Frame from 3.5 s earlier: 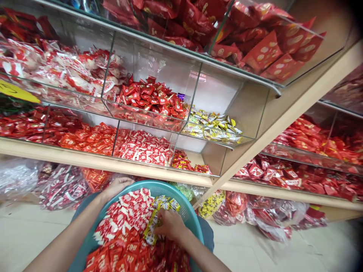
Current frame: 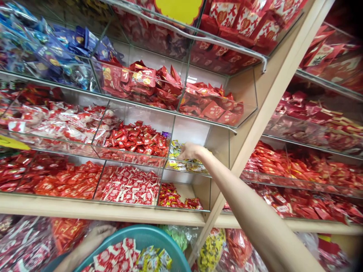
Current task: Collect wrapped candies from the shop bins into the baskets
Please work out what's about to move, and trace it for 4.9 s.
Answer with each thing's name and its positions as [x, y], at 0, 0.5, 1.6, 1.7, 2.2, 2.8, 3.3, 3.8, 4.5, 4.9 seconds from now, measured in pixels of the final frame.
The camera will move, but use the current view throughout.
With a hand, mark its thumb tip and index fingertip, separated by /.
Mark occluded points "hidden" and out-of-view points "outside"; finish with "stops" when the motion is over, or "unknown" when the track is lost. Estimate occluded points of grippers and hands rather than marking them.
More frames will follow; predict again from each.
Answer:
handful of yellow wrapped candies: [184, 157] [179, 157] [184, 158] [183, 158] [184, 157] [187, 197] [152, 268] outside outside outside
right hand: [177, 163]/[182, 160] [166, 159]/[176, 157] [179, 171]/[185, 161] [179, 171]/[184, 161] [179, 170]/[186, 164] [186, 213]/[186, 206] outside/[155, 270] outside outside outside

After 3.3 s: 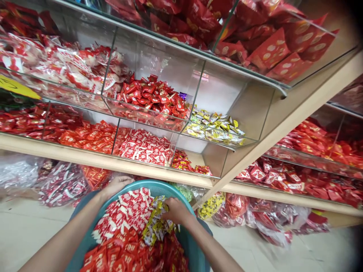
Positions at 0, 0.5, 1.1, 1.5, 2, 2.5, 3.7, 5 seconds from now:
handful of yellow wrapped candies: [163, 209] [158, 216] [161, 215] [161, 215] [161, 215] hidden hidden hidden
right hand: [163, 218]/[166, 211] [157, 223]/[160, 214] [163, 218]/[166, 217] [172, 217]/[173, 214] [174, 203]/[173, 200] [171, 201]/[168, 206] [203, 132]/[202, 130] [200, 129]/[197, 127]

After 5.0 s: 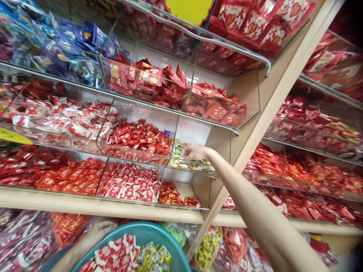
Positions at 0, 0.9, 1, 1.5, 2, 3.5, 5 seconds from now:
handful of yellow wrapped candies: [185, 156] [182, 157] [182, 157] [183, 153] [187, 157] [184, 156] [147, 257]
right hand: [184, 162]/[181, 161] [177, 165]/[181, 158] [178, 167]/[180, 158] [179, 157]/[182, 155] [183, 164]/[189, 165] [181, 167]/[185, 160] [146, 260]/[149, 258]

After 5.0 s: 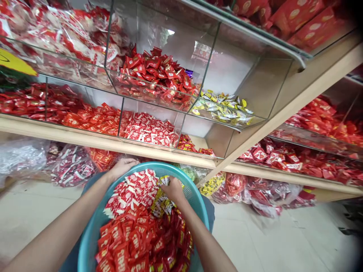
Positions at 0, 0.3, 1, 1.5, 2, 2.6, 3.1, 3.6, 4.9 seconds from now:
handful of yellow wrapped candies: hidden hidden hidden hidden hidden hidden hidden [212, 98] [205, 97]
right hand: [165, 185]/[167, 184] [162, 186]/[164, 185] [174, 182]/[175, 179] [170, 184]/[172, 183] [173, 179]/[176, 173] [214, 88]/[208, 87] [202, 101]/[198, 103] [206, 106]/[209, 106] [192, 114]/[205, 110]

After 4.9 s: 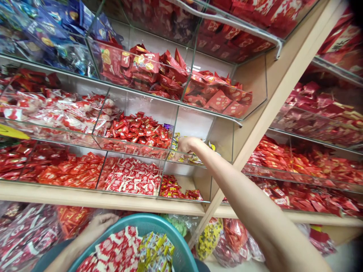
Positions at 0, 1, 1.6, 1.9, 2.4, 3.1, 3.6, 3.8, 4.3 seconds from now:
handful of yellow wrapped candies: [180, 148] [179, 147] [192, 140] [178, 223] [157, 253] [162, 248] hidden hidden hidden
right hand: [171, 163]/[182, 159] [172, 163]/[178, 157] [186, 148]/[194, 145] [178, 239]/[182, 235] [160, 267]/[158, 254] [167, 252]/[168, 241] [173, 216]/[174, 208] [194, 153]/[195, 157] [198, 163]/[199, 157]

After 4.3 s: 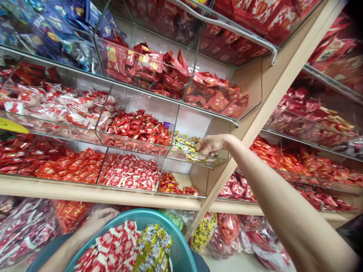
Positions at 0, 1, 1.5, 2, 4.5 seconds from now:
handful of yellow wrapped candies: [202, 151] [201, 149] [200, 150] [196, 149] [225, 162]
right hand: [197, 160]/[197, 155] [199, 158]/[200, 154] [196, 156]/[199, 154] [183, 157]/[192, 155] [212, 172]/[215, 172]

